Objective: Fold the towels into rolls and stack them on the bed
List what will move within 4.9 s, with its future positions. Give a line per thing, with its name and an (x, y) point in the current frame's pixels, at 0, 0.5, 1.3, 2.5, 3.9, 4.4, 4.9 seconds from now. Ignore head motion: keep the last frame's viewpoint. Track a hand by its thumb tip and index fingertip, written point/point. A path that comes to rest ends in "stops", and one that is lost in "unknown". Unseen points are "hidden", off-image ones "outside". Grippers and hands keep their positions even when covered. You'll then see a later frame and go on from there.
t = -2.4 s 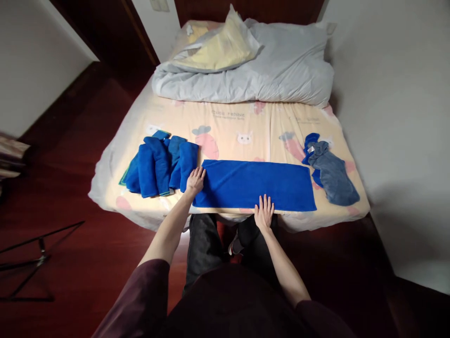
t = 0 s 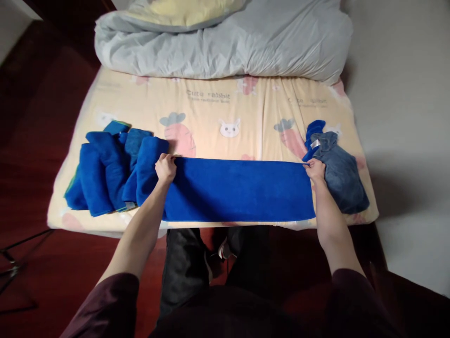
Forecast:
left hand: (173, 158)/(174, 158) (194, 173)/(188, 162) (192, 171)/(185, 159) (179, 233)/(173, 214) (182, 260)/(186, 248) (182, 261)/(186, 249) (186, 256)/(179, 243)
right hand: (303, 165)/(305, 165) (277, 173)/(280, 164) (295, 162)/(301, 155) (290, 217)/(308, 212) (254, 253)/(254, 240) (230, 235)/(232, 228) (235, 224)/(239, 220)

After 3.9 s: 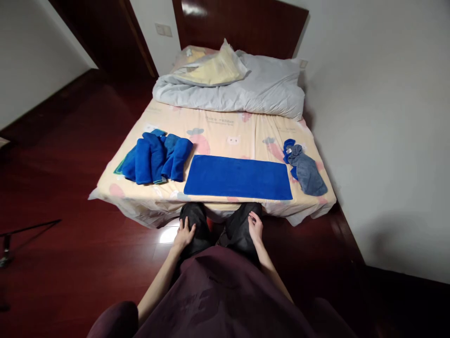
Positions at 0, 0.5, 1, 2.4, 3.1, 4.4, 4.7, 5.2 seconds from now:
blue towel: (239, 177) (239, 177) (239, 177) (239, 177) (238, 178) (246, 178) (250, 177) (257, 155)
left hand: (191, 231)/(194, 225) (192, 232)/(194, 225) (196, 227)/(190, 219) (226, 178)/(226, 177) (242, 163)/(244, 161) (241, 153)/(244, 152) (243, 143)/(246, 140) (238, 111)/(237, 108)
right hand: (250, 217)/(249, 212) (234, 202)/(234, 200) (237, 197)/(239, 196) (240, 195)/(236, 194) (239, 197)/(236, 196) (253, 203)/(251, 210) (269, 200)/(266, 208) (304, 164)/(299, 168)

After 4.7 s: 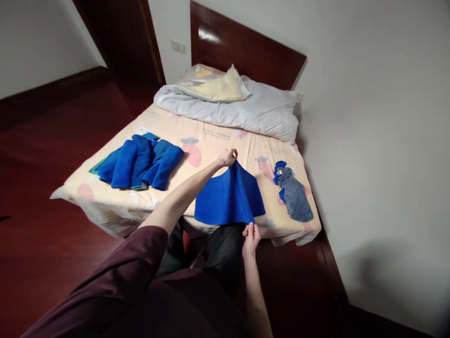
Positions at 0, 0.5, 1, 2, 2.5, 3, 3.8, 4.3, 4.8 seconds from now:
blue towel: (236, 195) (244, 175) (235, 169) (204, 217) (220, 161) (215, 187) (216, 190) (216, 191) (213, 198)
left hand: (234, 160)/(238, 158) (229, 131)/(229, 128) (203, 124)/(203, 119) (154, 180)/(162, 174) (188, 137)/(190, 132) (186, 202)/(188, 196) (186, 206)/(183, 203) (187, 208)/(185, 205) (182, 219)/(180, 214)
right hand: (252, 223)/(248, 231) (288, 191)/(284, 193) (295, 170)/(299, 166) (263, 202)/(267, 195) (258, 158)/(263, 158) (232, 206)/(237, 210) (236, 212)/(240, 215) (232, 215)/(238, 216) (231, 224)/(238, 226)

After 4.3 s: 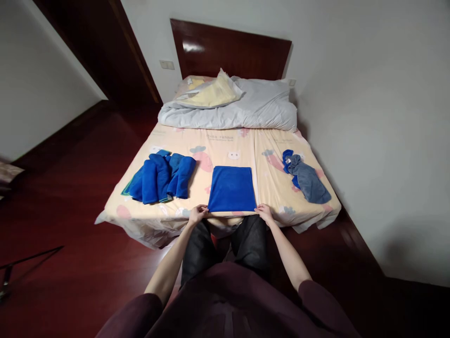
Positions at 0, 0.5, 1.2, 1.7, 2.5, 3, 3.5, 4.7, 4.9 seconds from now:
blue towel: (233, 190) (232, 196) (231, 195) (231, 197) (230, 197) (231, 199) (230, 198) (232, 189) (232, 189)
left hand: (210, 209)/(207, 207) (208, 220)/(205, 217) (215, 186)/(210, 191) (215, 174)/(212, 177) (215, 170)/(212, 173) (215, 173)/(215, 173) (213, 172)/(213, 173) (217, 207)/(214, 198) (210, 222)/(209, 211)
right hand: (253, 208)/(257, 209) (254, 217)/(260, 218) (250, 190)/(254, 192) (247, 176)/(250, 177) (248, 172)/(251, 174) (246, 174)/(247, 174) (248, 172)/(249, 174) (250, 202)/(251, 194) (258, 215)/(258, 208)

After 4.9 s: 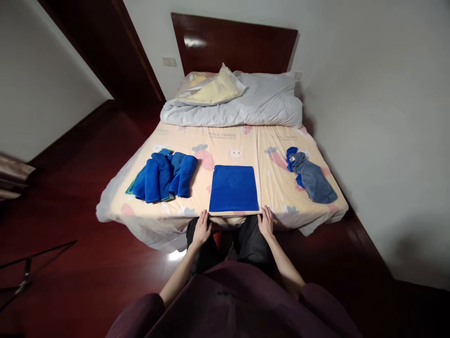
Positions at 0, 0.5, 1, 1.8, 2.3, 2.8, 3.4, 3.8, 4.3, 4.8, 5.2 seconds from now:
left hand: (211, 222)/(210, 211) (215, 208)/(212, 211) unknown
right hand: (260, 214)/(260, 208) (256, 209)/(256, 208) (254, 208)/(258, 213) (253, 209)/(254, 207) (252, 201)/(254, 202) unknown

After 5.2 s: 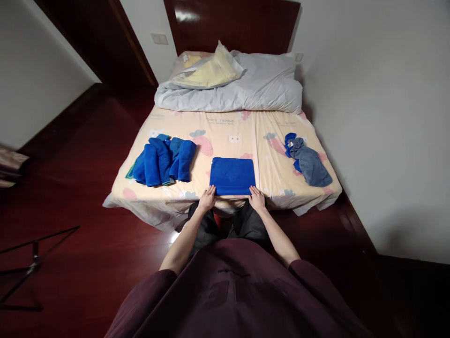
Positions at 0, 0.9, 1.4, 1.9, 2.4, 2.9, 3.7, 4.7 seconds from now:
left hand: (214, 199)/(217, 187) (210, 190)/(213, 185) (212, 185)/(213, 183) (211, 191)/(209, 193) (211, 192)/(210, 193) (211, 194)/(209, 195) (212, 191)/(214, 188) (210, 196)/(216, 188)
right hand: (250, 195)/(248, 188) (251, 190)/(250, 186) (251, 184)/(252, 183) (252, 186)/(253, 188) (253, 185)/(254, 189) (252, 186)/(254, 190) (255, 187)/(253, 184) (254, 192)/(248, 187)

